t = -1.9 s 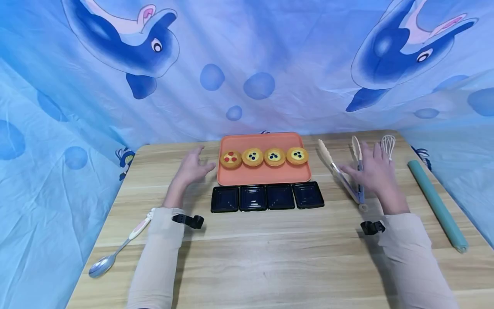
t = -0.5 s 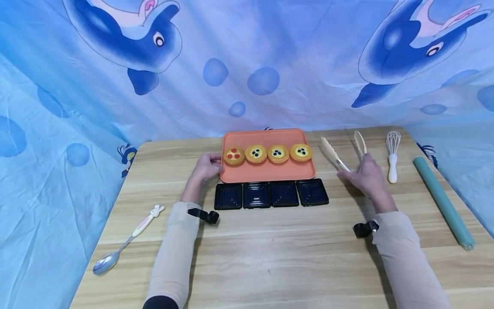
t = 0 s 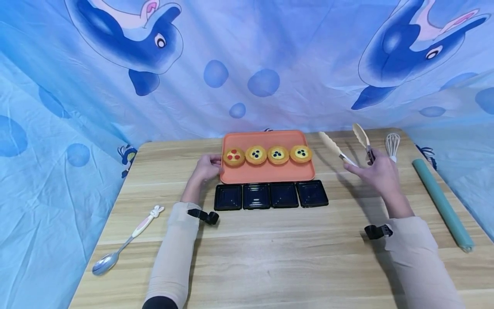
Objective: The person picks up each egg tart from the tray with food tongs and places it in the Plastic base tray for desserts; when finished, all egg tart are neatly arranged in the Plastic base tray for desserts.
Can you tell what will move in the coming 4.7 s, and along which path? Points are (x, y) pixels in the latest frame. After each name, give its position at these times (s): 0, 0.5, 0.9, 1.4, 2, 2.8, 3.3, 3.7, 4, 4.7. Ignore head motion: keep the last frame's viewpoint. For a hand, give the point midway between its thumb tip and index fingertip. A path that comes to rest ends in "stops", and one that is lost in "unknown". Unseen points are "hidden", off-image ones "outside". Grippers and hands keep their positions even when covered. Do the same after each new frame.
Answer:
cream-tipped metal food tongs: (356, 154) (337, 158) (330, 161) (326, 160) (330, 157) (352, 179) (350, 193) (348, 192) stops
egg tart with blueberries: (300, 154) (300, 154) (300, 154) (300, 154) (302, 151) (317, 172) (315, 189) stops
right hand: (354, 164) (339, 162) (331, 163) (327, 162) (332, 160) (356, 182) (353, 197) (351, 196) (351, 197) (353, 192)

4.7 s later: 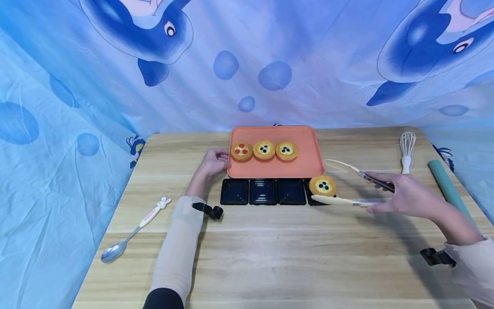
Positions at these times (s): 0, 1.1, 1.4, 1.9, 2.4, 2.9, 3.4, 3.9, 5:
cream-tipped metal food tongs: (359, 189) (336, 147) (321, 151) (313, 155) (312, 155) (317, 154) (321, 161) (323, 181) (326, 183)
egg tart with blueberries: (286, 151) (286, 151) (286, 151) (286, 151) (286, 151) (290, 149) (290, 158) (291, 179) (291, 189)
right hand: (365, 193) (340, 148) (323, 151) (314, 156) (312, 155) (318, 154) (325, 163) (327, 183) (330, 185)

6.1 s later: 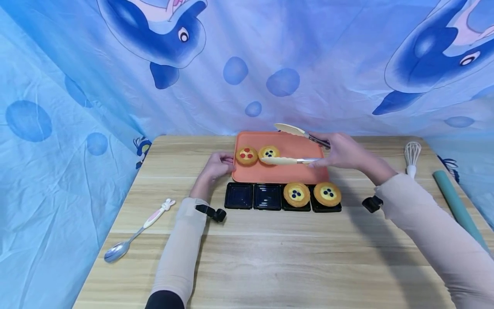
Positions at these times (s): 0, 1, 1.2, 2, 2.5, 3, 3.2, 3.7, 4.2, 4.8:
cream-tipped metal food tongs: (304, 149) (294, 155) (294, 155) (299, 153) (301, 167) (297, 180) (296, 184) (295, 186) (296, 185) (294, 160)
egg tart with blueberries: (269, 154) (268, 155) (269, 155) (271, 150) (271, 168) (266, 183) (266, 188) (266, 192) stops
right hand: (305, 148) (294, 157) (294, 157) (301, 154) (302, 170) (299, 183) (297, 186) (296, 189) (297, 186) (294, 161)

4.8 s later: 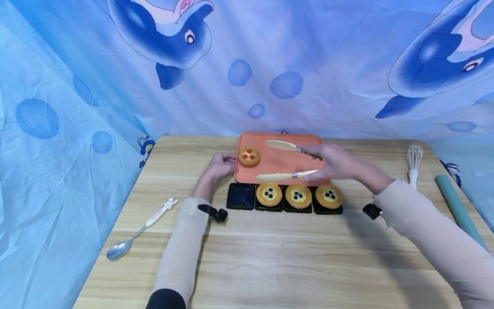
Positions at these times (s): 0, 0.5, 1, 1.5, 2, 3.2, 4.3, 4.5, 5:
cream-tipped metal food tongs: (297, 162) (283, 153) (276, 155) (275, 154) (276, 151) (269, 183) (266, 187) (269, 185) (307, 165)
egg tart with red fruit: (249, 157) (249, 157) (249, 157) (248, 156) (248, 150) (238, 189) stops
right hand: (297, 163) (282, 154) (275, 157) (273, 157) (274, 153) (270, 184) (267, 187) (269, 184) (308, 167)

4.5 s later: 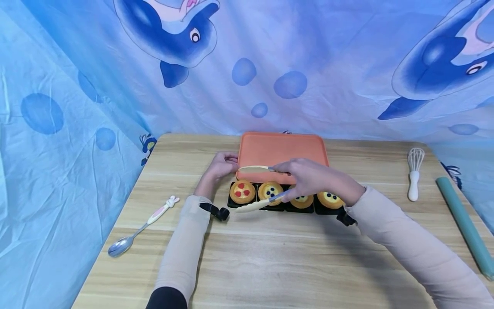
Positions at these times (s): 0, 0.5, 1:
cream-tipped metal food tongs: (272, 185) (310, 165) (358, 163)
right hand: (272, 184) (312, 167) (359, 164)

